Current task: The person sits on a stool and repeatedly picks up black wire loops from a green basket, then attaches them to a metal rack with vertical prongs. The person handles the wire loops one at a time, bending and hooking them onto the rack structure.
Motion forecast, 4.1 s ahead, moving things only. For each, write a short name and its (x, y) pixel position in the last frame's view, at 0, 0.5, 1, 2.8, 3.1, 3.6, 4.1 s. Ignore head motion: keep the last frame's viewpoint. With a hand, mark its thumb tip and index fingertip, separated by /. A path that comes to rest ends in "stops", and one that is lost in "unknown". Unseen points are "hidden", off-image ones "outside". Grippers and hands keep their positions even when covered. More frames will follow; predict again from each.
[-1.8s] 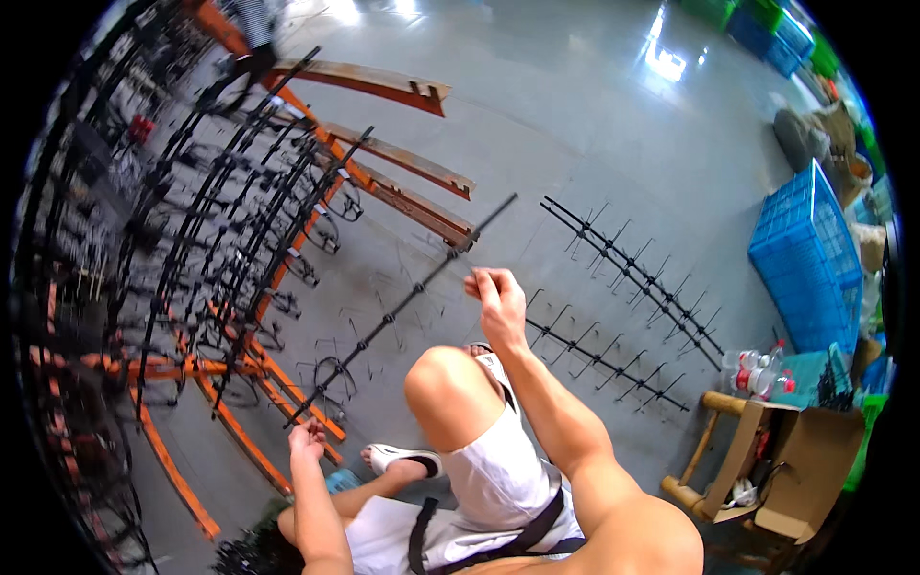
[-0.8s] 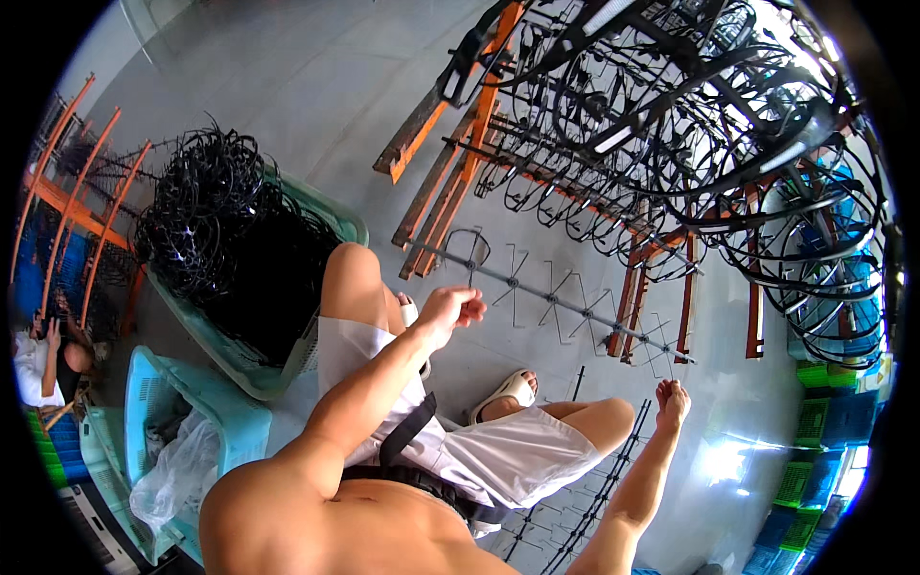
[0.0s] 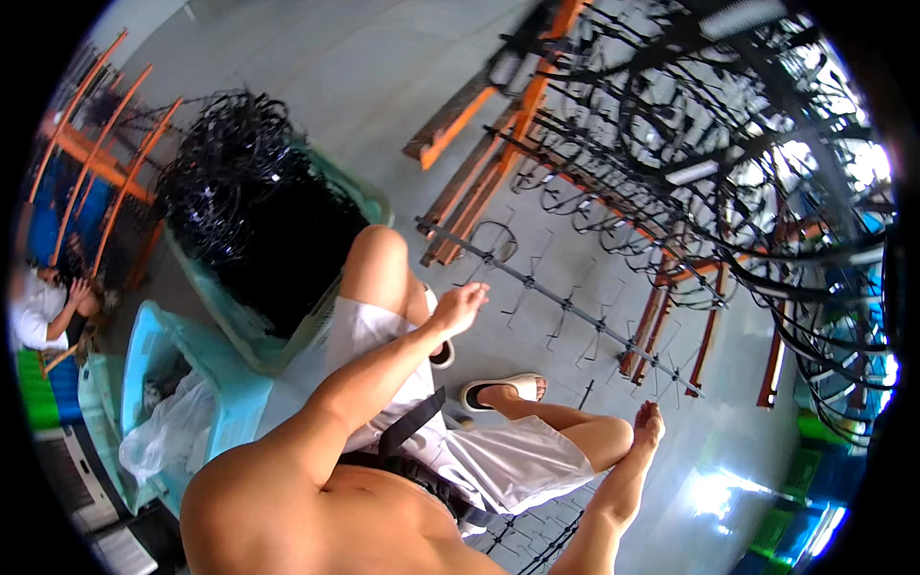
black glasses-frame loop: hidden hidden hidden (311, 277) (363, 308) (485, 234) (484, 248)
black glasses-frame loop: hidden hidden hidden (296, 235) (325, 241) (383, 263) (384, 273)
left hand: (485, 298)/(484, 290) (312, 259)/(309, 244) (311, 251)/(320, 225) (279, 266)/(287, 259) (352, 284)/(333, 263) (447, 289)/(451, 272) (461, 301)/(459, 295)
right hand: (658, 406)/(653, 405) (641, 436)/(642, 449) (452, 396)/(457, 377) (325, 281)/(330, 246) (428, 332)/(410, 310) (490, 220)/(486, 224) (488, 236)/(485, 239)

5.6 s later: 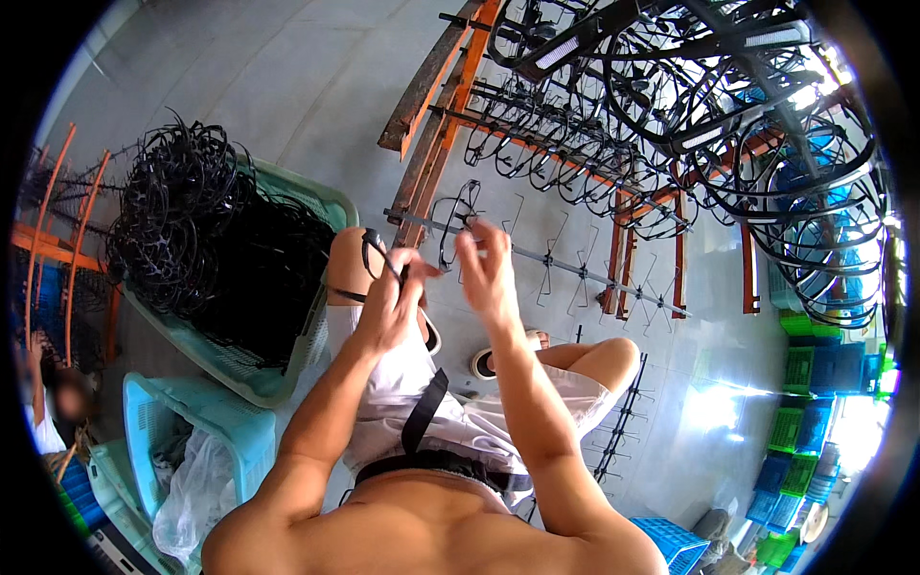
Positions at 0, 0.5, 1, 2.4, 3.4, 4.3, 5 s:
black glasses-frame loop: (374, 263) (456, 309) (498, 228) (505, 235) (501, 243) stops
black glasses-frame loop: hidden hidden hidden hidden (295, 254) (545, 244) (552, 250)
left hand: (420, 273)/(423, 260) (426, 301)/(436, 294) (498, 286)/(493, 259) (505, 282)/(493, 285) (303, 278)/(304, 279) (274, 238)/(288, 241) (232, 268)/(244, 256)
right hand: (460, 242)/(470, 227) (516, 314)/(491, 307) (515, 210)/(509, 221) (516, 230)/(512, 237) (358, 289)/(356, 281) (562, 234)/(547, 237) (556, 248)/(541, 254)

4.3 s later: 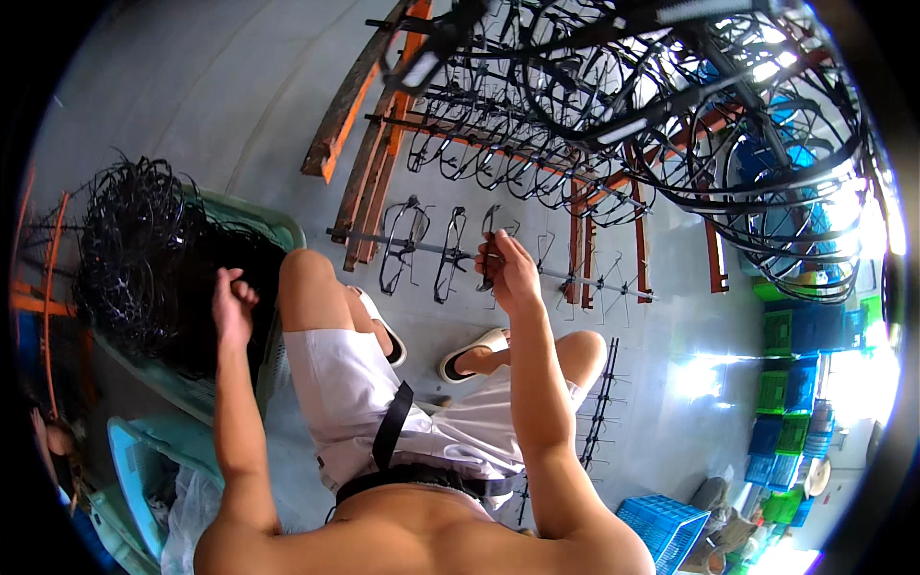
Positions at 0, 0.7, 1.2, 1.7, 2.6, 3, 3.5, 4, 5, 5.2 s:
black glasses-frame loop: hidden hidden hidden hidden hidden hidden hidden (242, 367) (403, 396) (397, 412)
left hand: (224, 270)/(238, 271) (186, 307)/(196, 294) (243, 300)/(235, 287) (251, 298)/(246, 287) (478, 304)/(474, 299) (488, 314)/(478, 294) (261, 337)/(258, 328) (215, 341)/(206, 332) (400, 417)/(402, 406) (377, 416)/(380, 409)
right hand: (507, 232)/(492, 237) (503, 247)/(488, 254) (497, 267)/(485, 276) (496, 263)/(485, 272) (494, 256)/(486, 261) (508, 247)/(499, 248) (378, 307)/(382, 280) (226, 341)/(231, 337) (409, 350)/(398, 305) (420, 395)/(392, 373)

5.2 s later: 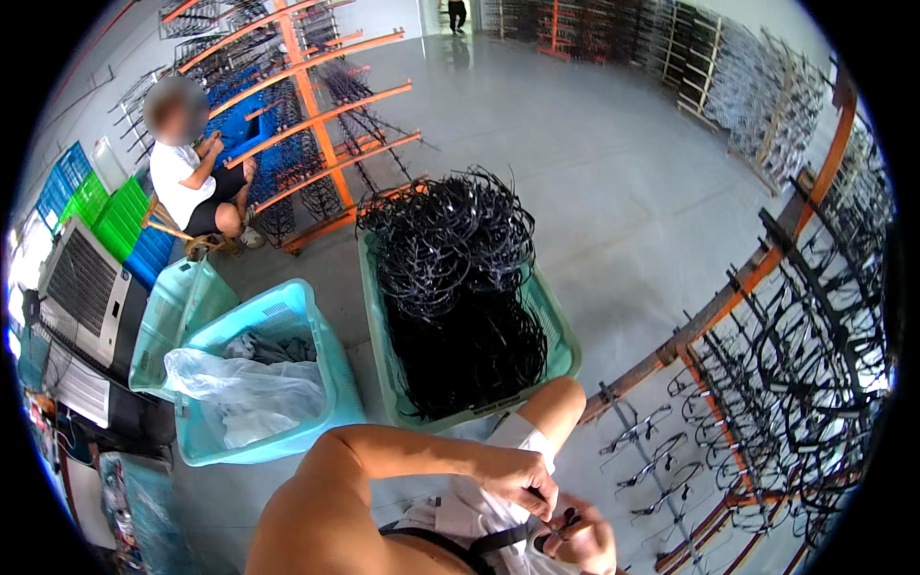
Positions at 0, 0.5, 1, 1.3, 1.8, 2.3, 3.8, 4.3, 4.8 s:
black glasses-frame loop: (553, 525) outside (691, 505) (681, 503) (683, 506) (682, 508) (697, 516) (678, 500) (673, 503)
black glasses-frame loop: hidden hidden hidden (446, 309) (496, 376) (593, 544) (624, 564) (724, 549) (682, 523)
left hand: (540, 516)/(542, 515) (462, 412)/(458, 410) (451, 351)/(440, 353) (455, 331)/(458, 339) (512, 384)/(517, 368) (555, 570)/(585, 568) (629, 569)/(655, 547) (663, 529)/(661, 512) (650, 533)/(641, 530)
right hand: (561, 529)/(554, 503) outside (704, 513)/(698, 512) (689, 494)/(681, 496) (686, 501)/(680, 501) (679, 511)/(669, 510) outside/(630, 563) (729, 565)/(731, 555) (702, 514)/(700, 511)

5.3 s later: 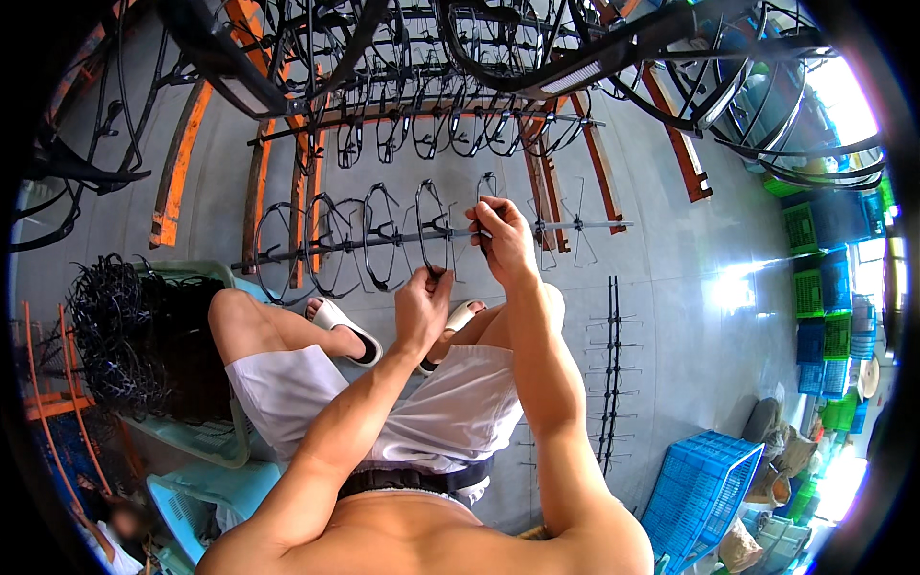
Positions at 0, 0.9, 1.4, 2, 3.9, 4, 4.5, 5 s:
black glasses-frame loop: hidden hidden hidden (202, 339) (555, 213) (538, 215) (540, 216) (544, 224)
black glasses-frame loop: hidden hidden hidden hidden hidden (170, 350) (298, 375) (416, 291)
left hand: (450, 274)/(443, 278) (449, 262)/(442, 267) (454, 266)/(446, 271) (223, 342)/(217, 340) (204, 332)/(217, 326) (169, 353)/(178, 336) (369, 392)/(351, 385) (489, 283)/(478, 279)
right hand: (484, 204)/(482, 203) (492, 215)/(488, 223) (496, 211)/(493, 221) (469, 261)/(479, 240) (590, 200)/(573, 202) (548, 187)/(538, 198) (541, 208)/(531, 214) (543, 221)/(534, 225)

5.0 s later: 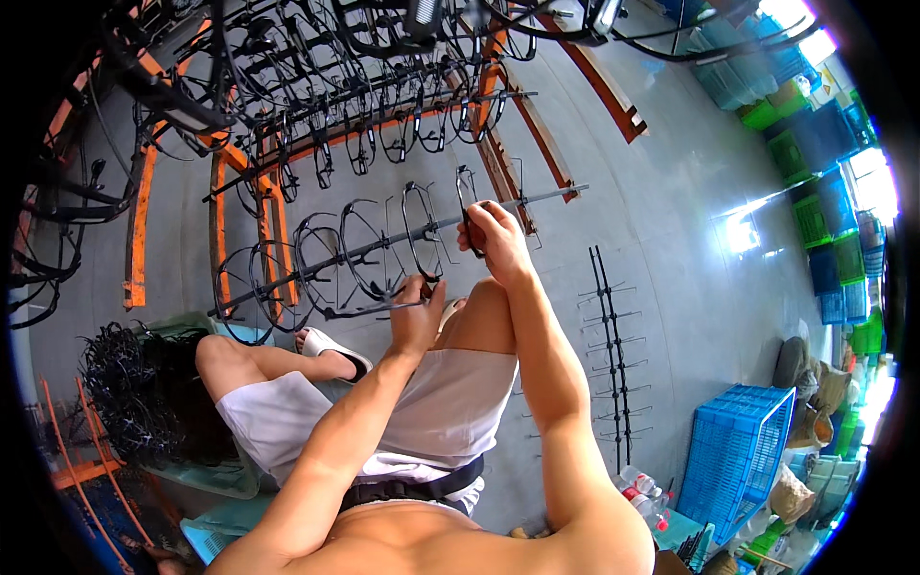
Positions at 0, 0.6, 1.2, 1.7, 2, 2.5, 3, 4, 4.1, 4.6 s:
black glasses-frame loop: (368, 305) (370, 298) (366, 290) (397, 365) (459, 374) (521, 209) (507, 187) (512, 191) (513, 193) (518, 201)
left hand: (440, 282)/(428, 280) (439, 266)/(429, 270) (441, 264)/(434, 269) (461, 388)/(470, 365) (446, 360)/(454, 332) (504, 260)/(479, 249) (494, 246)/(483, 254) stops
right hand: (475, 207)/(468, 213) (479, 212)/(472, 220) (486, 205)/(495, 196) (436, 372)/(431, 364) (492, 355)/(487, 362) (548, 170)/(538, 183) (509, 173)/(510, 187) (516, 182)/(516, 192) (521, 187)/(519, 198) (530, 193)/(525, 206)

